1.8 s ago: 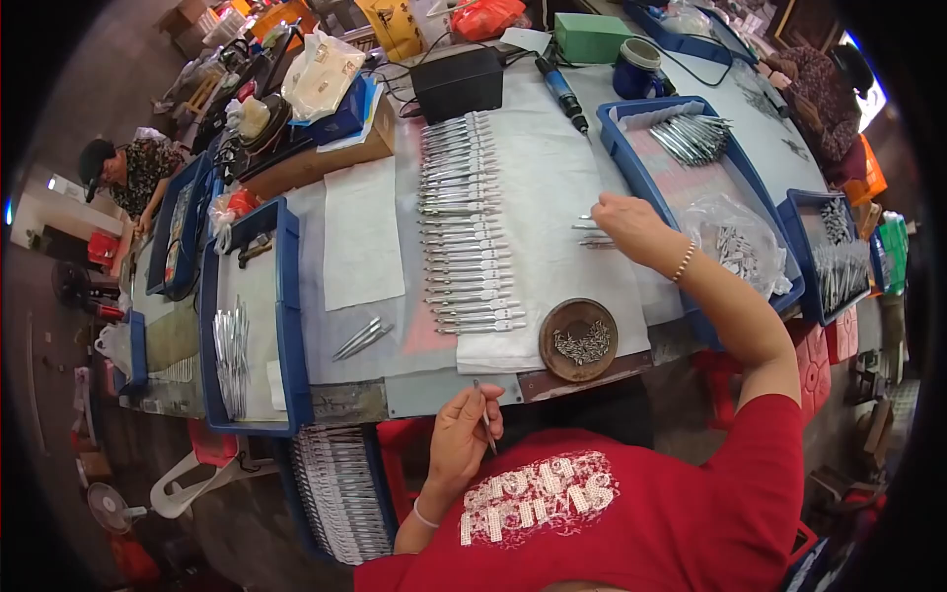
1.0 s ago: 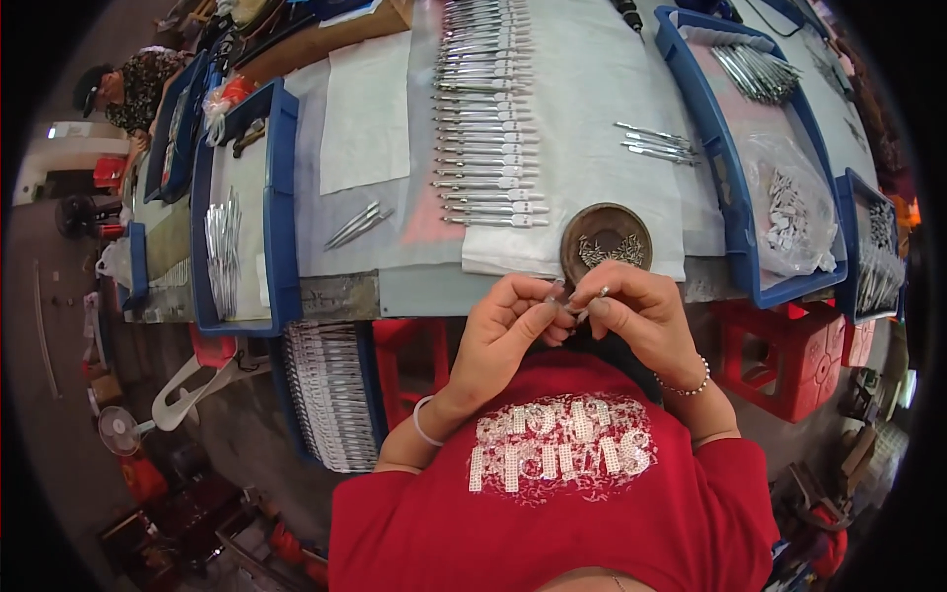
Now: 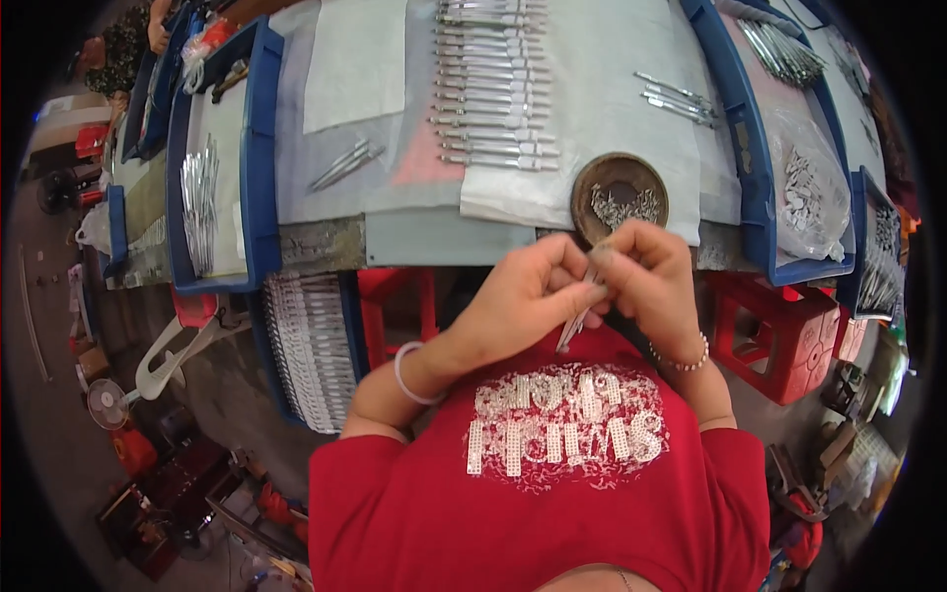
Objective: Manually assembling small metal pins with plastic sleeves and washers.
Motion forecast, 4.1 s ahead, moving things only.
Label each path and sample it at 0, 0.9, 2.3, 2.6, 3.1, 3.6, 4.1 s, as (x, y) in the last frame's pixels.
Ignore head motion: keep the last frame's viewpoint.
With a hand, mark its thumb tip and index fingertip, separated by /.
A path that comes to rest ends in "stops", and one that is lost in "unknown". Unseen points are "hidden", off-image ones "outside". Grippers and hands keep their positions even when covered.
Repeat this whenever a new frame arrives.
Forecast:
silver metal pin: (571, 318) (580, 285) (615, 291) (613, 287) (627, 273) (615, 314) (599, 313)
silver metal pin: (579, 315) (585, 287) (619, 296) (617, 292) (632, 272) (621, 314) (605, 313)
white plastic sleeve: hidden hidden hidden hidden (786, 237) (679, 253) (642, 249)
left hand: (597, 286)/(586, 286) (584, 231)/(601, 251) (621, 266)/(627, 295) (618, 258)/(625, 291) (622, 266)/(631, 278) (633, 254)/(654, 297) (608, 253)/(639, 284)
right hand: (600, 251)/(604, 266) (616, 225)/(619, 244) (760, 212)/(765, 210) (762, 212)/(761, 207) (787, 250)/(787, 223) (684, 270)/(676, 238) (657, 257)/(637, 239)

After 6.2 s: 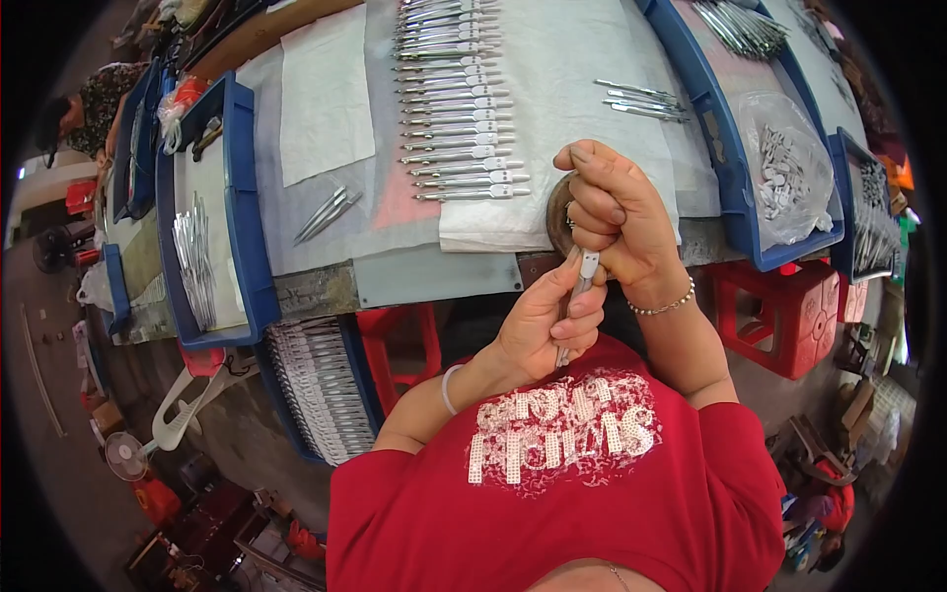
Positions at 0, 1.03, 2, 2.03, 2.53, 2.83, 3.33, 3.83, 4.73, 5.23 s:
silver metal pin: (571, 314) (530, 298) (553, 289) (554, 289) (564, 284) (571, 296) (571, 309) (569, 321) (536, 305) (549, 301)
silver metal pin: (577, 314) (535, 298) (558, 289) (558, 288) (568, 284) (575, 296) (576, 309) (573, 321) (541, 304) (554, 301)
white plastic sleeve: (589, 263) (543, 244) (570, 239) (571, 239) (580, 251) (586, 268) (586, 277) (592, 271) (551, 252) (564, 254)
left hand: (567, 253)/(596, 280) (519, 244)/(554, 261) (546, 235)/(575, 262) (547, 235)/(575, 263) (560, 255)/(576, 273) (567, 276)/(577, 287) (572, 284)/(596, 280) (572, 271)/(601, 278) (527, 251)/(567, 265) (539, 247)/(569, 268)
right hand: (586, 150)/(564, 164) (601, 212)/(604, 211) (590, 259)/(596, 248) (588, 261)/(596, 250) (588, 270)/(604, 262) (587, 285)/(603, 272) (588, 284)/(579, 267) (595, 259)/(585, 259) (611, 233)/(608, 223) (588, 263)/(587, 254)

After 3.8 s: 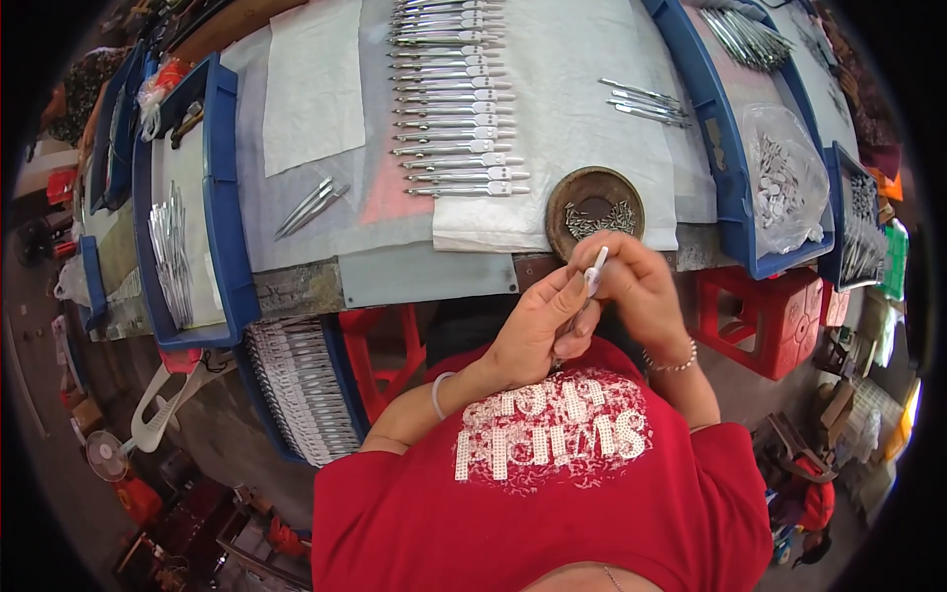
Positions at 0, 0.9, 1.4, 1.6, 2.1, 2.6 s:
silver metal pin: (568, 326) (535, 308) (549, 305) (554, 302) (555, 309) (526, 304)
silver metal pin: (573, 326) (539, 308) (553, 305) (558, 302) (560, 309) (531, 304)
white plastic sleeve: (593, 275) (552, 255) (565, 257) (568, 257) (576, 262) (551, 253)
left hand: (574, 275)/(601, 283) (526, 252)/(568, 269) (540, 249)/(570, 271) (550, 257)/(571, 271) (556, 262)/(579, 280) (530, 253)/(557, 258)
right hand: (596, 263)/(586, 263) (613, 237)/(611, 227) (591, 267)/(591, 259) (588, 273)/(586, 255) (576, 263)/(568, 258) (587, 255)/(577, 231)

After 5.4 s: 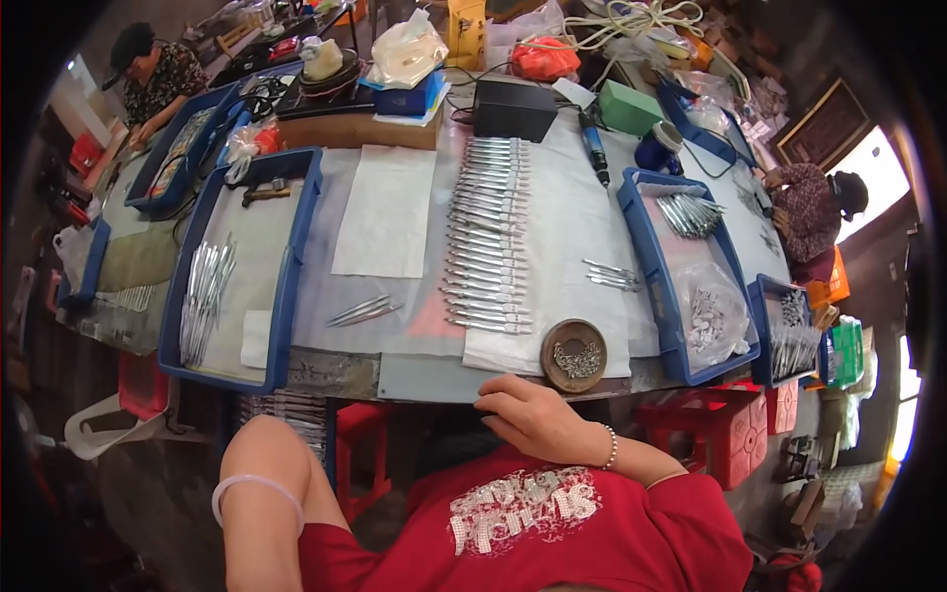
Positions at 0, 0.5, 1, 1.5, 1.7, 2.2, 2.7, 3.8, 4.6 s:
silver metal pin: hidden hidden hidden hidden hidden (378, 305) (381, 312) (530, 425) (540, 411)
right hand: (493, 423)/(485, 406) (481, 423)/(475, 407) (491, 416)/(482, 403) (500, 424)/(493, 409) (502, 421)/(497, 410) (503, 426)/(503, 418) (502, 431)/(505, 425) (550, 382)/(543, 382) (541, 365)/(541, 372)

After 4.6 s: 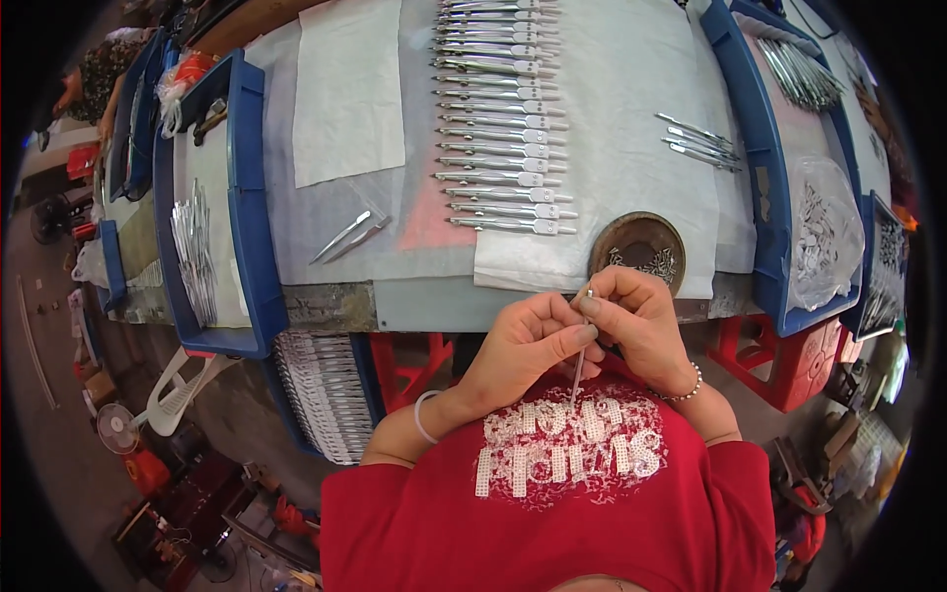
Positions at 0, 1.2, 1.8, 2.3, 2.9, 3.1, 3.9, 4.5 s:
silver metal pin: (579, 367) (589, 347) (513, 332) (510, 328) (605, 332) (606, 336) (587, 371) (584, 386)
silver metal pin: hidden hidden (677, 137) (729, 208) (619, 329) (619, 334) (594, 373) (590, 389)
left hand: (580, 328)/(581, 332) (597, 310)/(601, 313) (498, 340)/(506, 323) (507, 341)/(536, 324) (591, 345)/(595, 335) (594, 353)/(596, 344) (471, 323)/(475, 260) (244, 436)/(246, 385)
right hand: (587, 301)/(587, 308) (606, 286)/(602, 289) (696, 157)/(693, 153) (725, 200)/(725, 178) (611, 340)/(615, 325) (608, 349)/(616, 333) (619, 347)/(622, 347) (610, 368)/(609, 373)

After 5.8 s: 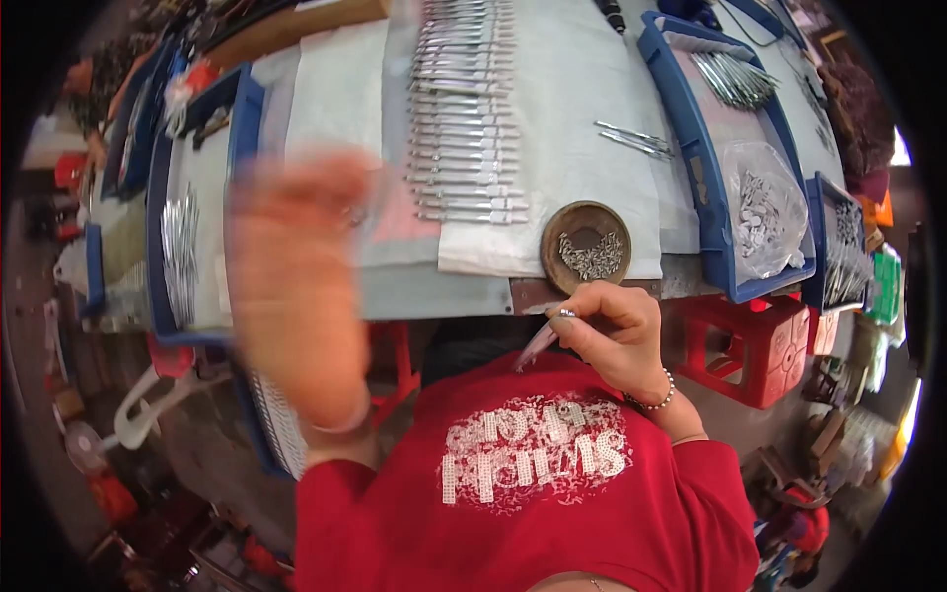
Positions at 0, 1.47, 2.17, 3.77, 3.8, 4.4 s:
silver metal pin: (539, 339) (566, 312) (585, 317) (574, 320) stops
silver metal pin: (545, 342) (572, 311) (589, 320) (578, 324) stops
left hand: (296, 232)/(291, 170) (586, 274)/(588, 287) (588, 287)/(601, 319) (575, 294)/(585, 323) (577, 295)/(586, 323) (571, 300)/(585, 328)
right hand: (558, 320)/(560, 321) (578, 245)/(583, 258) (715, 264)/(709, 263) (723, 238)/(728, 232) (720, 237)/(725, 231) (734, 225)/(738, 219)

